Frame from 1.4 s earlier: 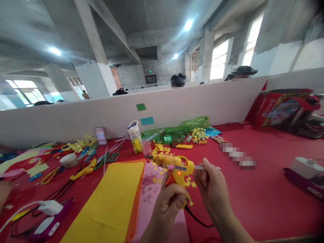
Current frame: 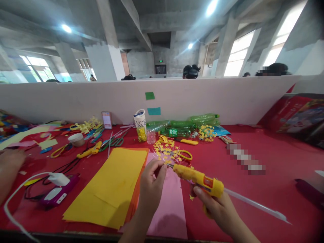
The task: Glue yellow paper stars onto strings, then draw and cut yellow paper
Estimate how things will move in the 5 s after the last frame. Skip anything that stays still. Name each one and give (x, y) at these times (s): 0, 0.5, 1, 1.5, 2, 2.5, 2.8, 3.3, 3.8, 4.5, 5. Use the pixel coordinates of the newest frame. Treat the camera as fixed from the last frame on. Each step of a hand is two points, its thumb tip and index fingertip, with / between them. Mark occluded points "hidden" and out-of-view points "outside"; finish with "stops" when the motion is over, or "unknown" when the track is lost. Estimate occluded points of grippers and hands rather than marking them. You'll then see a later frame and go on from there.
yellow hot glue gun: (202, 181) (204, 180) (206, 173) (202, 167) stops
small yellow paper star: (166, 163) (167, 164) (169, 165) (182, 179) (183, 180) (181, 173) (172, 177) (170, 176) (171, 174) stops
left hand: (165, 165)/(167, 172) (166, 165)/(169, 170) (168, 169)/(170, 174) (182, 180)/(184, 187) (181, 183)/(182, 187) (168, 178)/(169, 176) (166, 175)/(168, 170) (166, 175)/(170, 172) (166, 175)/(170, 171) (165, 176)/(169, 172) (165, 174)/(167, 169)
right hand: (192, 189)/(194, 195) (194, 184)/(192, 194) (202, 180)/(200, 176) (214, 174)/(204, 165) (187, 183)/(184, 182) (184, 175)/(183, 178) (176, 177)/(175, 179) (175, 177)/(173, 178) (174, 175)/(173, 175) (174, 179)/(169, 173) (183, 171)/(178, 167)

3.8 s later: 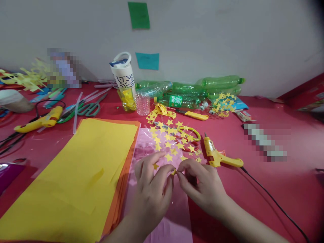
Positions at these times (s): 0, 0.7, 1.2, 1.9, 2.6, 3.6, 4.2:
clear plastic strands decorated with yellow stars: (171, 144) (170, 144) (171, 144) (177, 150) (171, 157) (175, 158) (173, 152)
small yellow paper star: hidden hidden hidden hidden (197, 172) (197, 180) (196, 187)
left hand: (166, 173)/(174, 169) (165, 173)/(172, 169) (164, 170)/(169, 164) (160, 180)/(161, 167) (150, 176)/(148, 166) (155, 181)/(157, 178) (198, 196)/(198, 198)
right hand: (181, 174)/(179, 175) (182, 184)/(173, 174) (201, 176)/(192, 169) (210, 160)/(205, 161) (200, 179)/(196, 176) (198, 168)/(194, 168) (198, 183)/(196, 185)

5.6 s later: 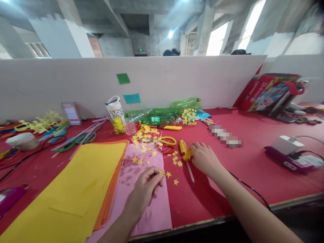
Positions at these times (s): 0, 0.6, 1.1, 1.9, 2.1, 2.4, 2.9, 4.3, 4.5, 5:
yellow hot glue gun: (186, 152) (188, 158) (181, 172) (181, 171) (179, 174) (190, 150) (187, 158) stops
small yellow paper star: (163, 173) (151, 166) (145, 164) (144, 163) (145, 164) (150, 166) (159, 172) (148, 163) (150, 164) (151, 165)
left hand: (162, 173)/(161, 182) (152, 168)/(152, 176) (146, 166)/(146, 175) (145, 166)/(146, 175) (145, 169)/(147, 173) (148, 171)/(150, 178) (157, 172)/(159, 182) (148, 166)/(151, 163) (149, 166)/(153, 164) (149, 167)/(154, 166)
right hand: (192, 157)/(187, 153) (182, 165)/(180, 159) (172, 180)/(172, 178) (171, 180)/(171, 180) (171, 182)/(174, 181) (189, 157)/(187, 155) (192, 157)/(185, 155) (161, 173)/(159, 177) (161, 174)/(159, 178) (162, 177)/(159, 180)

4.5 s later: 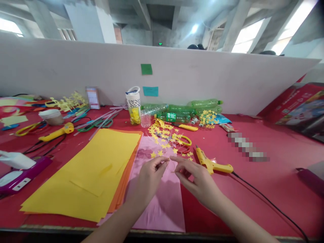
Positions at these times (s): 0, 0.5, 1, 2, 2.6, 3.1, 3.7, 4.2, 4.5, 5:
small yellow paper star: (168, 160) (168, 161) (168, 161) (173, 164) (172, 165) (173, 169) (174, 168) (171, 167) (171, 167) (171, 164)
left hand: (166, 162)/(170, 161) (166, 163)/(171, 163) (167, 163)/(171, 164) (171, 170)/(173, 162) (171, 167)/(172, 166) (171, 169)/(173, 169) (171, 170)/(175, 170) (171, 168)/(173, 169) (170, 168)/(171, 169) (167, 168)/(169, 165)
right hand: (180, 173)/(178, 176) (180, 176)/(175, 178) (180, 175)/(175, 178) (182, 175)/(181, 178) (181, 176)/(179, 179) (179, 169)/(179, 173) (179, 169)/(178, 172) (181, 174)/(172, 168) (181, 174)/(171, 166) (191, 165)/(191, 167)

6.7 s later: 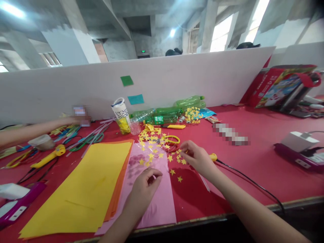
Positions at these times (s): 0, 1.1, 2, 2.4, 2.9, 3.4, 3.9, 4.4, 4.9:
clear plastic strands decorated with yellow stars: (154, 148) (154, 148) (154, 148) (154, 148) (151, 150) (152, 147) (152, 147) (146, 146) (144, 147)
left hand: (161, 176)/(163, 177) (156, 179)/(160, 180) (157, 179)/(161, 178) (151, 176)/(155, 171) (139, 158)/(140, 154) (149, 155)/(149, 151) (156, 157)/(151, 152) (153, 157)/(150, 155) (152, 158)/(147, 155)
right hand: (182, 152)/(182, 151) (189, 147)/(188, 144) (175, 164)/(173, 164) (174, 171)/(172, 172) (175, 153)/(175, 145) (169, 148)/(169, 148) (171, 150)/(170, 149) (169, 172)/(158, 172) (162, 160)/(158, 158)

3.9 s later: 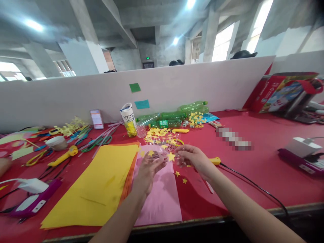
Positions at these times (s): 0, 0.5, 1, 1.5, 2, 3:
clear plastic strands decorated with yellow stars: (160, 148) (156, 147) (154, 148) (150, 147) (157, 149) (143, 142)
left hand: (164, 157)/(158, 154) (161, 158)/(158, 156) (160, 158)/(155, 156) (157, 159)/(153, 157) (163, 164)/(158, 160) (150, 155)/(145, 153)
right hand: (178, 152)/(177, 151) (177, 171)/(168, 170) (170, 160)/(166, 158) (167, 164)/(157, 158) (172, 159)/(173, 171) (173, 170)/(163, 165)

